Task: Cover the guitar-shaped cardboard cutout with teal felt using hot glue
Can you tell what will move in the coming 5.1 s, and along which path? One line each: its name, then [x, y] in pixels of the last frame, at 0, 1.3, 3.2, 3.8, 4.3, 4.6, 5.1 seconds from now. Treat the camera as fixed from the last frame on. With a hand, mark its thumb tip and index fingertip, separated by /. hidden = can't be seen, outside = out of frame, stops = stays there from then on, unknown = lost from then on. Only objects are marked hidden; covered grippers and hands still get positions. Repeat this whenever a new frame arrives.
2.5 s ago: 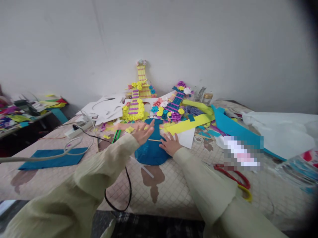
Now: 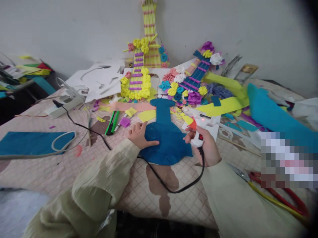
teal felt-covered guitar cutout: [164, 132] [154, 113] [146, 167] [153, 169] stops
white hot glue gun: [197, 127] [212, 122] [250, 120] [232, 129] [226, 127] [227, 128] [217, 133]
left hand: [158, 141]/[147, 122] [146, 124]/[145, 116] [145, 162]/[142, 163] [168, 146]/[166, 142] [167, 144]/[167, 145] [163, 139]/[163, 140] [161, 140]/[165, 139]
right hand: [198, 127]/[187, 130] [209, 131]/[199, 130] [243, 122]/[227, 124] [229, 131]/[216, 135] [222, 131]/[205, 130] [221, 136]/[210, 134] [209, 144]/[202, 139]

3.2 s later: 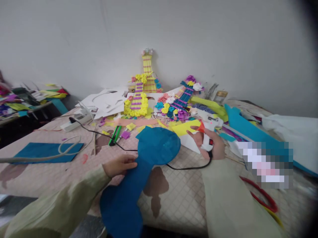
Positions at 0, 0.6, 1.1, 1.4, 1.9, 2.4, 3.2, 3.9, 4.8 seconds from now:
teal felt-covered guitar cutout: [141, 169] [147, 173] stops
white hot glue gun: [207, 128] [198, 135] [194, 134] [195, 134] [191, 138] [192, 140] [176, 148] stops
left hand: [139, 163]/[138, 166] [161, 153]/[159, 151] [159, 152]/[159, 153] [156, 147]/[156, 149] [154, 149]/[158, 148] [156, 148]/[155, 150] [153, 148]/[154, 149] [150, 149]/[153, 150] [155, 146]/[154, 149]
right hand: [204, 130]/[195, 132] [197, 137]/[189, 140] [192, 136]/[182, 136] [192, 141]/[186, 140] [186, 147]/[182, 144] [185, 147]/[183, 150] [173, 153]/[175, 162] stops

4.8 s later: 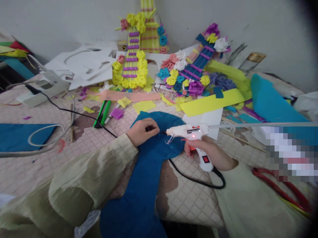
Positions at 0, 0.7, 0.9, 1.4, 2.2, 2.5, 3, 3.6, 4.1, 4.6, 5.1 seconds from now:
white hot glue gun: [193, 135] [193, 134] [192, 134] [192, 134] [193, 134] [193, 134] [193, 134] [193, 134] [196, 133] [199, 132] [201, 130]
right hand: [186, 140]/[190, 155] [186, 140]/[190, 155] [185, 140]/[190, 155] [185, 140]/[190, 154] [186, 140]/[191, 154] [186, 141]/[192, 154] [186, 141]/[192, 155] [186, 141]/[192, 155] [189, 139]/[195, 155] [191, 137]/[198, 153] [193, 134]/[199, 149]

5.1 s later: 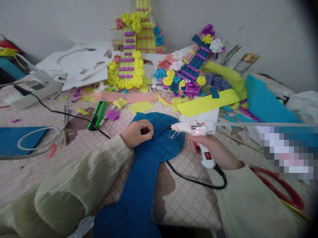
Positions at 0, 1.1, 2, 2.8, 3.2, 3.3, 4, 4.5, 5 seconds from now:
white hot glue gun: [197, 132] [196, 131] [191, 138] [185, 141] [187, 140] [188, 140] [201, 135] [190, 140] [184, 139]
right hand: [190, 136]/[196, 150] [186, 135]/[194, 148] [184, 144]/[195, 161] [177, 148]/[191, 163] [179, 147]/[192, 161] [180, 146]/[192, 160] [191, 141]/[202, 157] [182, 147]/[193, 160] [179, 147]/[187, 156]

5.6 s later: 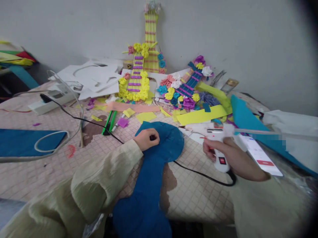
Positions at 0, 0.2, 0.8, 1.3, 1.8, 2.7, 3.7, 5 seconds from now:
white hot glue gun: [215, 136] [231, 146] [240, 176] [162, 162] [136, 157] [134, 156] [138, 156] [137, 155]
short wooden stick: hidden hidden hidden hidden hidden [159, 132] [165, 143] [158, 138]
left hand: [158, 140]/[158, 143] [162, 143]/[160, 145] [181, 164]/[181, 163] [179, 197]/[178, 194] [151, 181]/[151, 178] [148, 183]/[149, 180] [151, 185]/[151, 180] [151, 186]/[151, 183]
right hand: [203, 139]/[212, 157] [218, 147]/[221, 162] [232, 179]/[215, 177] [217, 171]/[206, 161] [233, 148]/[230, 148] [159, 139]/[151, 135] [173, 147]/[163, 140] [159, 131]/[158, 135]

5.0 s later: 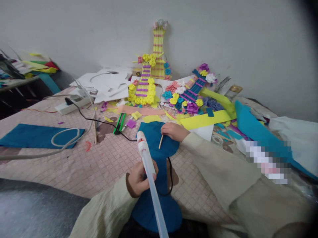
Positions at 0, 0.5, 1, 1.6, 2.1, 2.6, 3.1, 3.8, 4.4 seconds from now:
white hot glue gun: [144, 151] [144, 151] [145, 152] [145, 152] [143, 154] [146, 157] [148, 157] [184, 148] [220, 167]
short wooden stick: [162, 138] [164, 137] [168, 137] [168, 137] [168, 137] [168, 135] [196, 148] hidden hidden
left hand: [155, 177]/[156, 175] [156, 177]/[156, 177] [156, 175]/[157, 176] [155, 175]/[156, 174] [156, 180]/[156, 177] [156, 184]/[156, 182] [157, 184]/[154, 181] [188, 180]/[180, 176] [172, 184]/[169, 174]
right hand: [163, 132]/[162, 136] [170, 135]/[163, 138] [219, 134]/[216, 133] [282, 151]/[275, 139] [236, 157]/[229, 146] [162, 143]/[168, 149] [198, 148]/[204, 157] [195, 176]/[197, 166] [211, 179]/[202, 174]

